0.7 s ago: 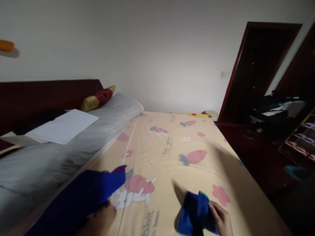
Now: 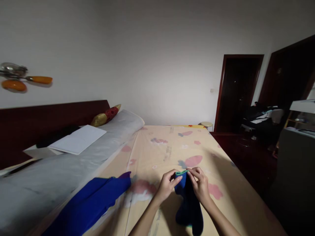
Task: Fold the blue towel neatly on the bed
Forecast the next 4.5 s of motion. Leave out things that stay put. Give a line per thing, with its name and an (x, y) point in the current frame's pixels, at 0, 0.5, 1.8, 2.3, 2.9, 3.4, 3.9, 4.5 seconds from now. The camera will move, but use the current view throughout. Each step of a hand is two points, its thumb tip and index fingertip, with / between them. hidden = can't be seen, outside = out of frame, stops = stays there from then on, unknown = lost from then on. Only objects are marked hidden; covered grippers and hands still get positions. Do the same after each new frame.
blue towel with green trim: (190, 200) (183, 211) hidden (192, 209) (190, 167) (185, 200) (184, 206) (184, 209)
left hand: (182, 176)/(182, 177) (184, 183)/(185, 178) unknown
right hand: (190, 173)/(186, 169) (193, 177)/(190, 178) unknown

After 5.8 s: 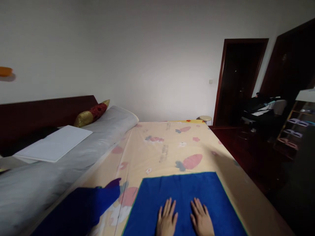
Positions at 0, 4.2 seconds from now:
blue towel with green trim: (183, 205) (198, 204)
left hand: (173, 214)/(174, 201) (144, 160)/(144, 160)

